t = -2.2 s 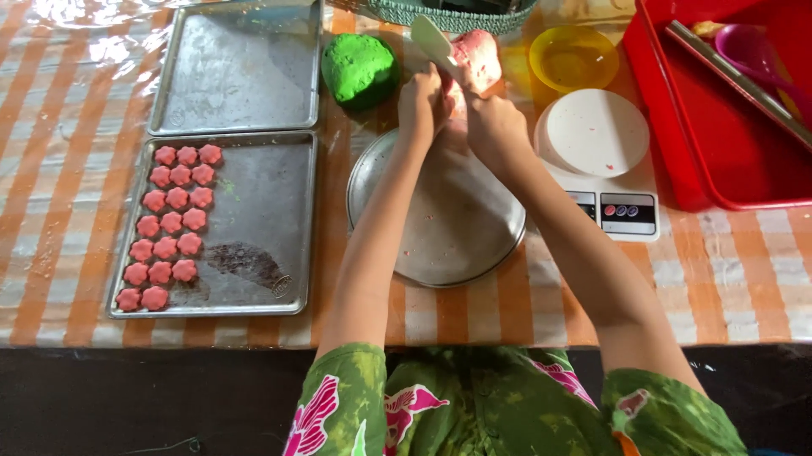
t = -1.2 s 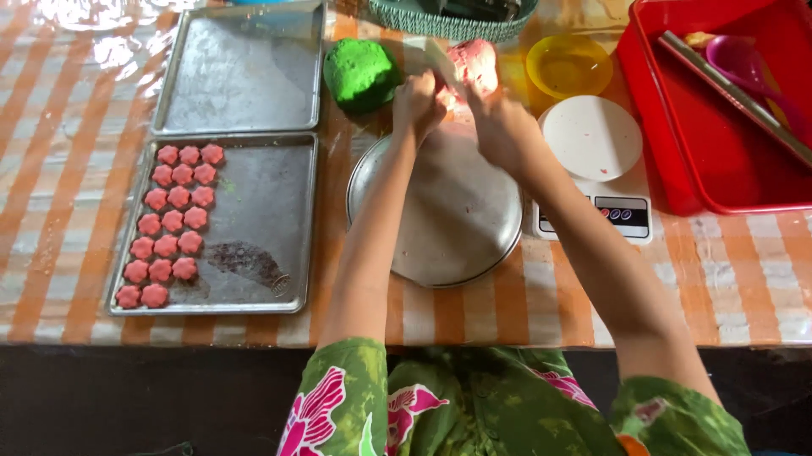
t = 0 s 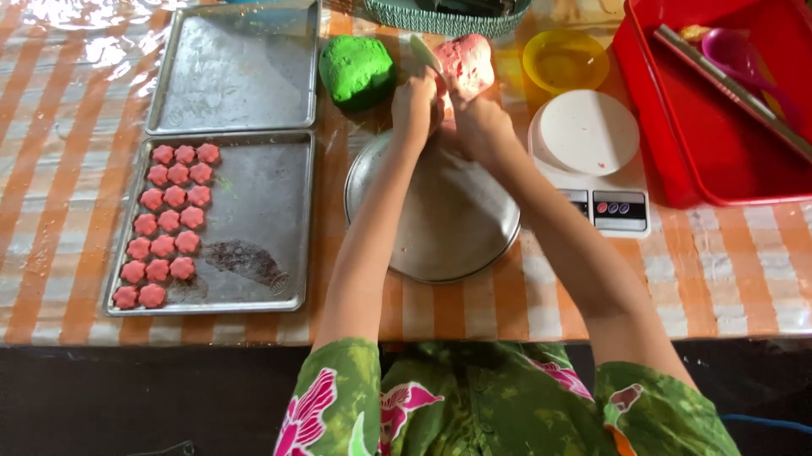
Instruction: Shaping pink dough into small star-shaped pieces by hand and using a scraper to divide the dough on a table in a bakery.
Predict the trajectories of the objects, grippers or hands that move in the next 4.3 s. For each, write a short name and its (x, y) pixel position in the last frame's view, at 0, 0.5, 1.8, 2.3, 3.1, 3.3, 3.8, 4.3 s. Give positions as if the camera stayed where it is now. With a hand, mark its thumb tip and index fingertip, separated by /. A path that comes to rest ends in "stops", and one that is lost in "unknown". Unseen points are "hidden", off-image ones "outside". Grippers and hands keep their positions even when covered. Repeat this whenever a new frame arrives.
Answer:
white plastic spatula: (444, 77) (451, 98) hidden (460, 78) (678, 128) stops
small portion of pink dough: (440, 96) (442, 106) (455, 62) (388, 6) (468, 153) (440, 176) (414, 182) (425, 188)
left hand: (423, 85)/(427, 83) (425, 97)/(424, 80) (458, 72)/(446, 70) (408, 3)/outside (489, 170)/(474, 134) (458, 189)/(448, 160) (430, 191)/(420, 164) (422, 183)/(421, 163)
right hand: (449, 123)/(450, 73) (483, 141)/(465, 100) (471, 126)/(471, 126) (478, 104)/(461, 77) (589, 205)/(586, 131) (584, 208)/(586, 128) (568, 168)/(588, 99) (518, 151)/(537, 99)

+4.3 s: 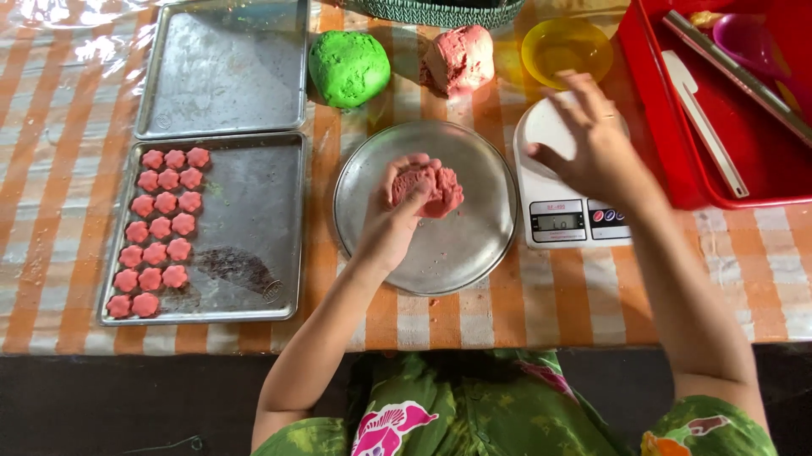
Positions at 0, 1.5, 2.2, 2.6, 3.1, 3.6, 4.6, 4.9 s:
small portion of pink dough: (429, 190) (471, 204) (435, 234) (408, 218) (383, 209) (380, 232) (442, 195) (422, 175)
left hand: (425, 185)/(425, 162) (403, 310)/(362, 232) (405, 304)/(364, 227) (401, 300)/(363, 229) (404, 304)/(365, 250) (405, 302)/(364, 252) (422, 283)/(388, 219) (423, 165)/(423, 142)
right hand: (527, 149)/(548, 92) (481, 214)/(463, 180) (436, 242)/(426, 251) (411, 221)/(397, 221) (378, 214)/(382, 217) (374, 245)/(380, 250) (451, 195)/(439, 178) (431, 151)/(422, 143)

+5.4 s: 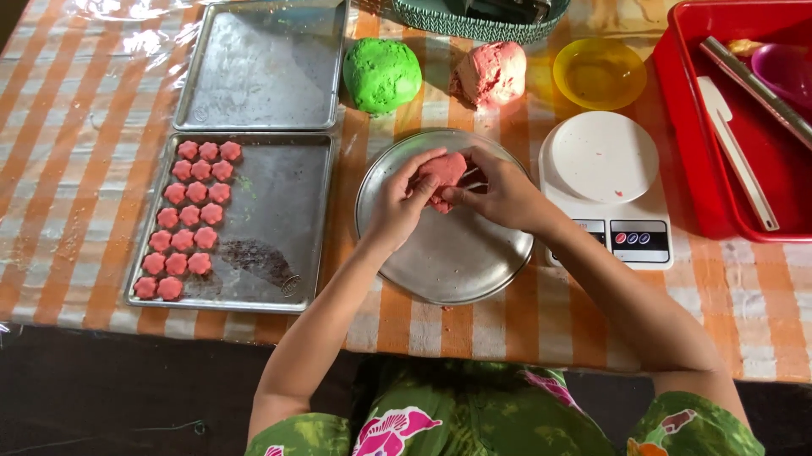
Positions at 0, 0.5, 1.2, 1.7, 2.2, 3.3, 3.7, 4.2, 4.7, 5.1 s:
small portion of pink dough: (443, 179) (461, 171) (451, 198) (436, 236) (461, 207) (457, 215) (451, 210) (449, 206) (448, 217) (465, 220)
left hand: (436, 172)/(441, 146) (471, 219)/(459, 144) (433, 180)/(461, 180) (400, 200)/(432, 163) (479, 214)/(479, 186) (436, 190)/(454, 185) (428, 177)/(435, 187) (473, 225)/(474, 199) (407, 175)/(474, 176) (413, 172)/(477, 190)
right hand: (442, 196)/(447, 165) (465, 167)/(460, 161) (467, 166)/(463, 182) (426, 198)/(425, 217) (458, 160)/(470, 199) (480, 159)/(450, 190) (484, 165)/(461, 191) (453, 183)/(433, 173) (450, 208)/(435, 180) (461, 167)/(464, 226)

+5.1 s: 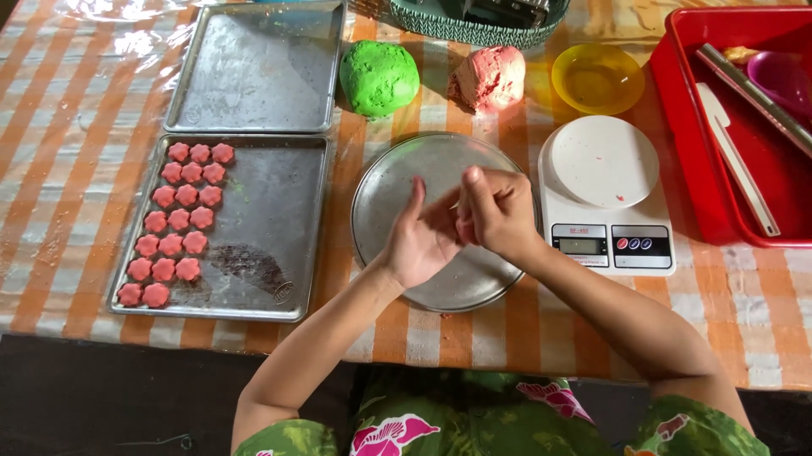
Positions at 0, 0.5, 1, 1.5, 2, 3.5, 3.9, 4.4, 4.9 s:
small portion of pink dough: (467, 223) (426, 198) (393, 192) (427, 237) (482, 207) (459, 188) (455, 189) (450, 190) (446, 192)
left hand: (413, 174)/(478, 193) (422, 171)/(440, 175) (363, 150)/(397, 171) (424, 178)/(446, 159) (441, 219)/(424, 165) (440, 282)/(403, 208) (444, 280)/(403, 206) (438, 280)/(401, 206) (436, 281)/(403, 207)
right hand: (463, 168)/(465, 230) (491, 138)/(471, 128) (445, 206)/(449, 215) (418, 241)/(401, 207) (469, 173)/(448, 178) (440, 166)/(435, 134) (434, 233)/(419, 184) (366, 214)/(360, 152) (398, 154)/(402, 106)

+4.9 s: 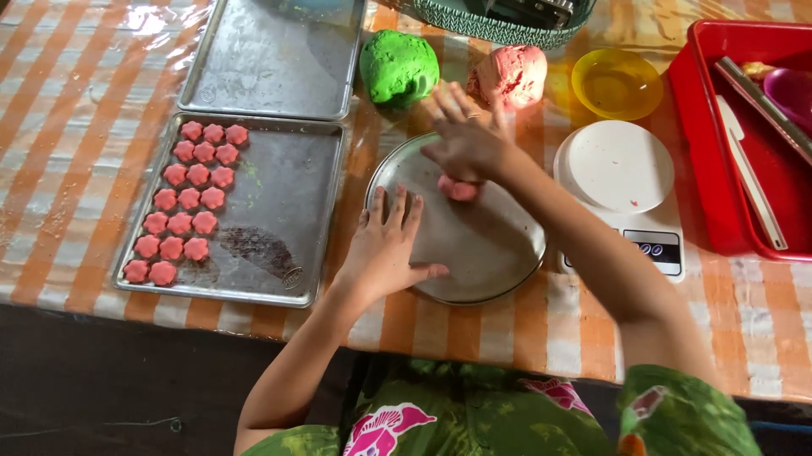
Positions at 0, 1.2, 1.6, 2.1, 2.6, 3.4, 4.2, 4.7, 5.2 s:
small portion of pink dough: (459, 187) (477, 200) (462, 204) (442, 209) (465, 201) (465, 192) (451, 202) (445, 201) (466, 186)
left hand: (446, 275)/(417, 199) (448, 272)/(414, 201) (450, 270)/(417, 199) (447, 267)/(413, 204) (450, 272)/(420, 201) (476, 213)/(462, 178) (428, 177)/(453, 177) (429, 169)/(442, 152) (473, 191)/(467, 177)
right hand: (415, 147)/(421, 99) (441, 172)/(445, 125) (390, 243)/(385, 186) (373, 188)/(374, 131) (400, 174)/(400, 129) (483, 135)/(467, 128) (474, 150)/(459, 189) (460, 163)/(439, 192) (487, 138)/(474, 179)

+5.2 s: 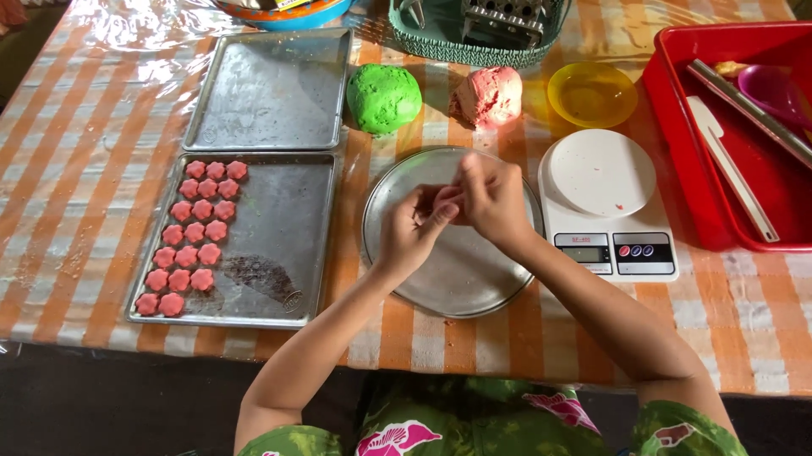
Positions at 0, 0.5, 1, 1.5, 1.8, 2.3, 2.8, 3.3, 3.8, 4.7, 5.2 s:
small portion of pink dough: (450, 203) (465, 211) (452, 227) (448, 206) (424, 183) (430, 171) (455, 182) (469, 198) (438, 207) (423, 202) (420, 189)
left hand: (457, 206)/(452, 194) (447, 205)/(458, 199) (435, 198)/(434, 196) (469, 224)/(464, 205) (431, 185)/(433, 178) (426, 179)/(423, 164) (433, 192)/(437, 182) (447, 200)/(452, 196) (452, 209)/(455, 181) (392, 183)/(410, 191) (383, 185)/(398, 191)
right hand: (465, 157)/(458, 195) (493, 130)/(475, 187) (458, 163)/(432, 207) (457, 154)/(477, 202) (454, 155)/(434, 156) (439, 164)/(442, 148) (484, 132)/(453, 168) (470, 134)/(475, 187) (451, 162)/(440, 164) (423, 204)/(427, 194) (416, 191)/(430, 164)

